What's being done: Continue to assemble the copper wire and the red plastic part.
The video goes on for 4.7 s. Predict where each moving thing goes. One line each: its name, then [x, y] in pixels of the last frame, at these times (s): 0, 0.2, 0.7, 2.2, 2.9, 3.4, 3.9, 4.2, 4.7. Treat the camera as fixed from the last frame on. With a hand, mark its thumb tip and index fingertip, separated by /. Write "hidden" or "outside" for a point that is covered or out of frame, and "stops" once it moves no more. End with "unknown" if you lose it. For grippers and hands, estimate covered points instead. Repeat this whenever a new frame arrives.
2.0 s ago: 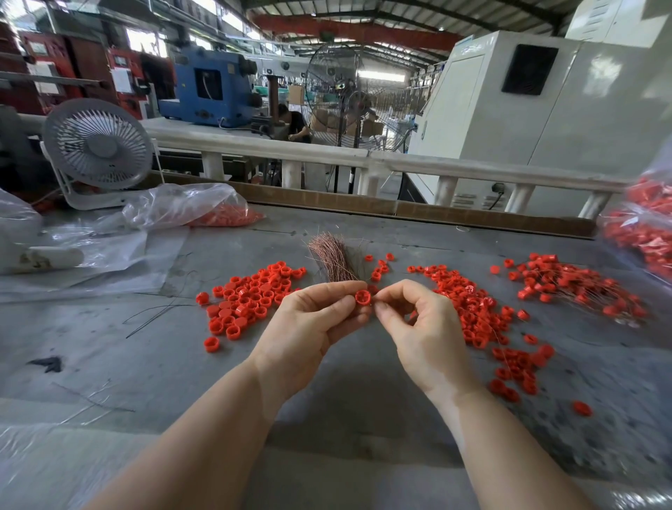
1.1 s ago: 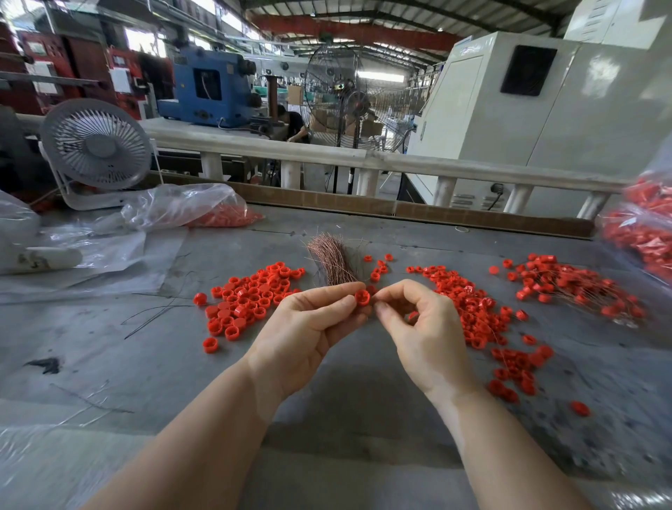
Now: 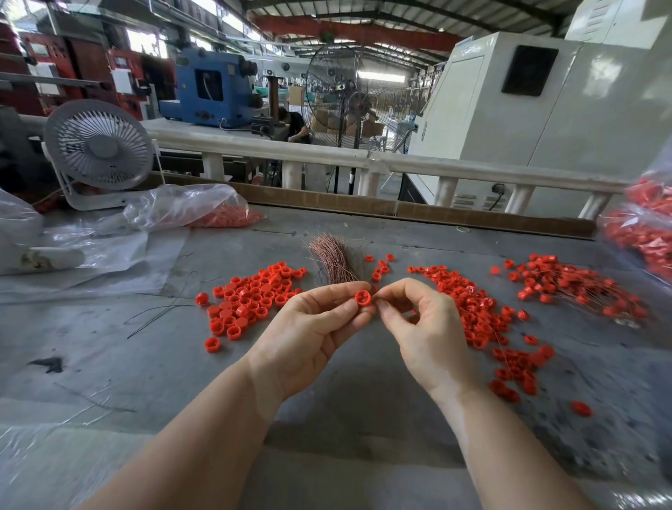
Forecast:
red plastic cap: [362, 298] [361, 296] [354, 291] [356, 305] stops
thin copper wire: [374, 299] [372, 298] [367, 295] [369, 306] stops
left hand: [358, 307]/[376, 289] [357, 306]/[372, 289] [351, 297]/[361, 283] [351, 306]/[362, 299] stops
right hand: [372, 299]/[369, 305] [372, 301]/[368, 304] [374, 302]/[362, 295] [444, 317]/[421, 289] [441, 320]/[422, 299] [434, 317]/[420, 301] [432, 319]/[419, 314] [435, 320]/[421, 304] [425, 316]/[418, 308]

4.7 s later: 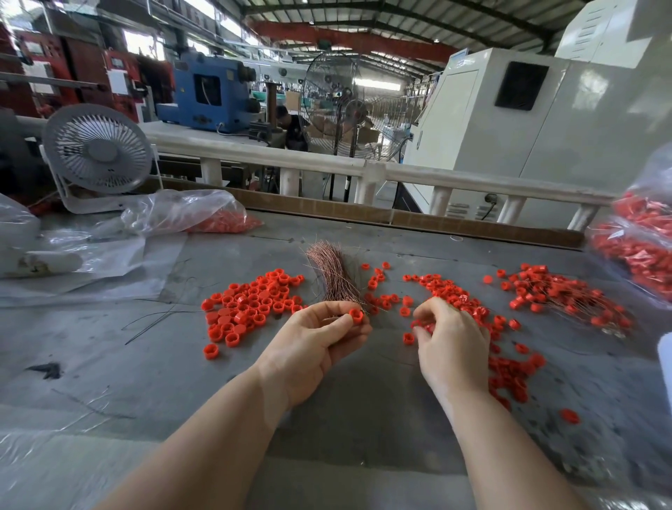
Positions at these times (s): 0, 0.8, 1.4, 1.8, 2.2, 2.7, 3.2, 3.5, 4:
thin copper wire: [369, 318] [369, 335] [369, 334] [368, 334] [370, 336] [368, 336] [366, 334] [365, 335] [365, 340]
small red plastic insert: hidden [380, 302] [375, 301] [371, 300] [366, 304] [363, 305] stops
right hand: [420, 324]/[413, 316] [374, 302]/[379, 307] [374, 307]/[372, 300] [369, 303]/[368, 302] [367, 306]/[363, 303] [366, 306]/[360, 303] [365, 309]/[359, 307] stops

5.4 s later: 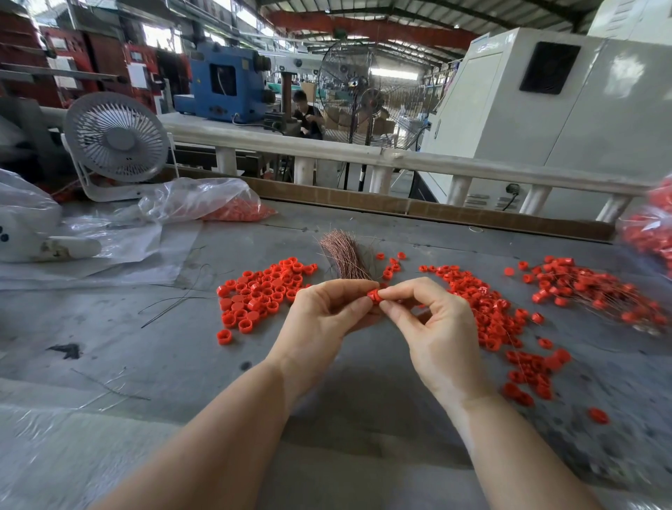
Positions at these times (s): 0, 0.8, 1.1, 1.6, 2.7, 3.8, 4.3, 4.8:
small red plastic insert: [377, 297] [378, 296] [377, 296] [392, 287] [384, 289] [379, 297] stops
right hand: [378, 301]/[375, 296] [379, 302]/[374, 297] [379, 300]/[373, 296] [391, 292]/[391, 292] [384, 291]/[381, 291] [380, 302]/[379, 300] stops

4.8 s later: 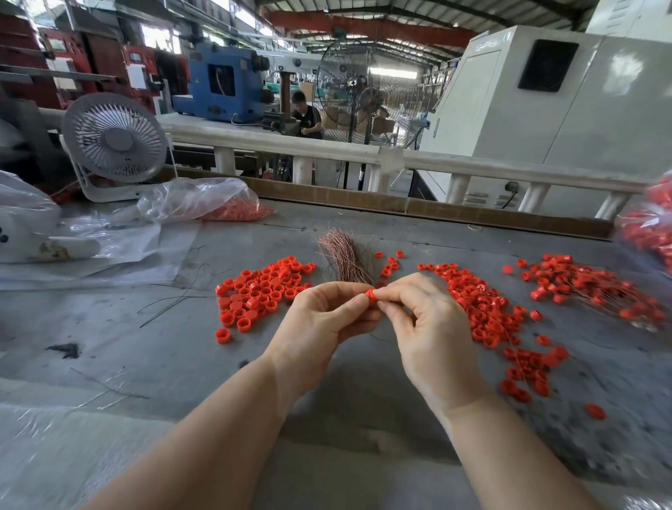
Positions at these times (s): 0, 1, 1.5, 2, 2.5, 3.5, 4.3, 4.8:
thin copper wire: hidden hidden hidden hidden hidden [383, 334] [371, 309] [370, 295]
left hand: [367, 299]/[378, 293] [372, 300]/[379, 289] [372, 299]/[378, 290] [371, 298]/[378, 290] [373, 300]/[381, 291] [373, 298]/[383, 291] [372, 300]/[381, 299] [362, 284]/[389, 304]
right hand: [381, 296]/[373, 294] [381, 295]/[374, 296] [381, 293]/[374, 296] [381, 294]/[374, 295] [382, 295]/[373, 294] [380, 291]/[376, 293] [364, 312]/[371, 299] [378, 307]/[382, 305]

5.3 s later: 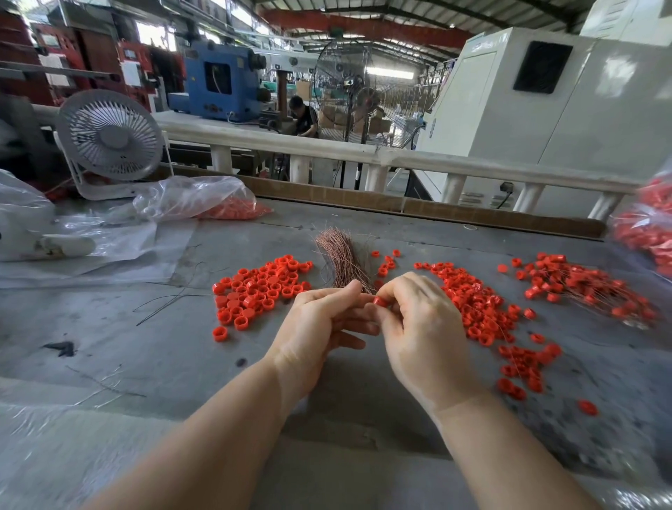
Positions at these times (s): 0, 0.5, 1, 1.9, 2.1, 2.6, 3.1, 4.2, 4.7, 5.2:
red plastic cap: [379, 301] [375, 304] [367, 293] [363, 284] [365, 284] [366, 286] [365, 295] [356, 305] [366, 292] [367, 300]
left hand: [365, 282]/[383, 302] [375, 297]/[376, 302] [371, 298]/[371, 277] [366, 292]/[359, 278] [368, 291]/[358, 277] [366, 293]/[359, 277] [363, 292]/[352, 279] [353, 297]/[340, 286] [366, 298]/[355, 281] [364, 302]/[346, 292]
right hand: [377, 305]/[383, 308] [368, 305]/[375, 266] [387, 300]/[385, 265] [398, 286]/[392, 275] [392, 288]/[384, 286] [385, 288]/[378, 285] [376, 298]/[367, 298] [369, 309]/[362, 308] [377, 301]/[370, 302] [377, 301]/[372, 302]

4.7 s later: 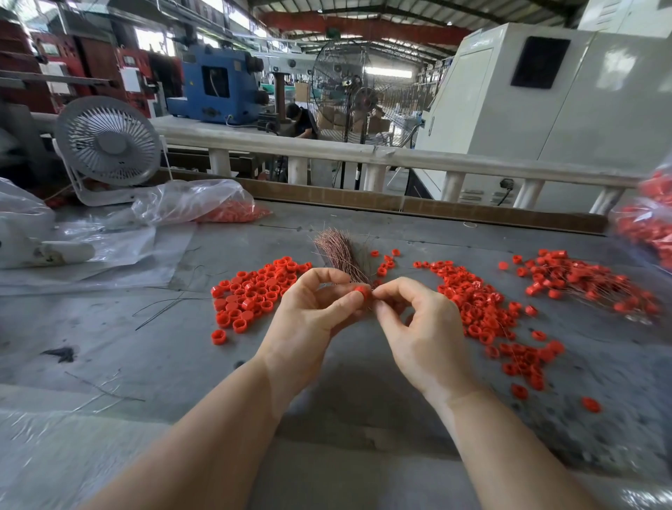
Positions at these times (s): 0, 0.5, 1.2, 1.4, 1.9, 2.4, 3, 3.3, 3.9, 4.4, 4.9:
red plastic cap: [362, 291] [364, 300] [350, 297] [350, 297] [364, 304] [359, 295] [371, 285] [369, 286] [371, 292] [369, 296] [357, 295]
thin copper wire: [373, 297] [371, 300] [366, 298] [366, 298] [370, 301] [370, 299] [372, 305] [370, 305] [383, 327] [375, 304] [375, 295]
left hand: [362, 297]/[351, 280] [361, 301]/[342, 292] [350, 292]/[348, 281] [349, 293]/[345, 280] [359, 303]/[346, 287] [357, 292]/[355, 288] [366, 296]/[373, 285] [364, 294]/[369, 283] [366, 295]/[367, 295] [367, 291]/[368, 293] [356, 303]/[354, 285]
right hand: [374, 300]/[367, 302] [374, 300]/[369, 301] [375, 298]/[370, 299] [374, 298]/[369, 299] [374, 299]/[369, 301] [366, 301]/[355, 278] [370, 288]/[364, 280] [367, 289]/[359, 282] [365, 295]/[365, 304] [366, 297]/[364, 296] [371, 296]/[372, 287]

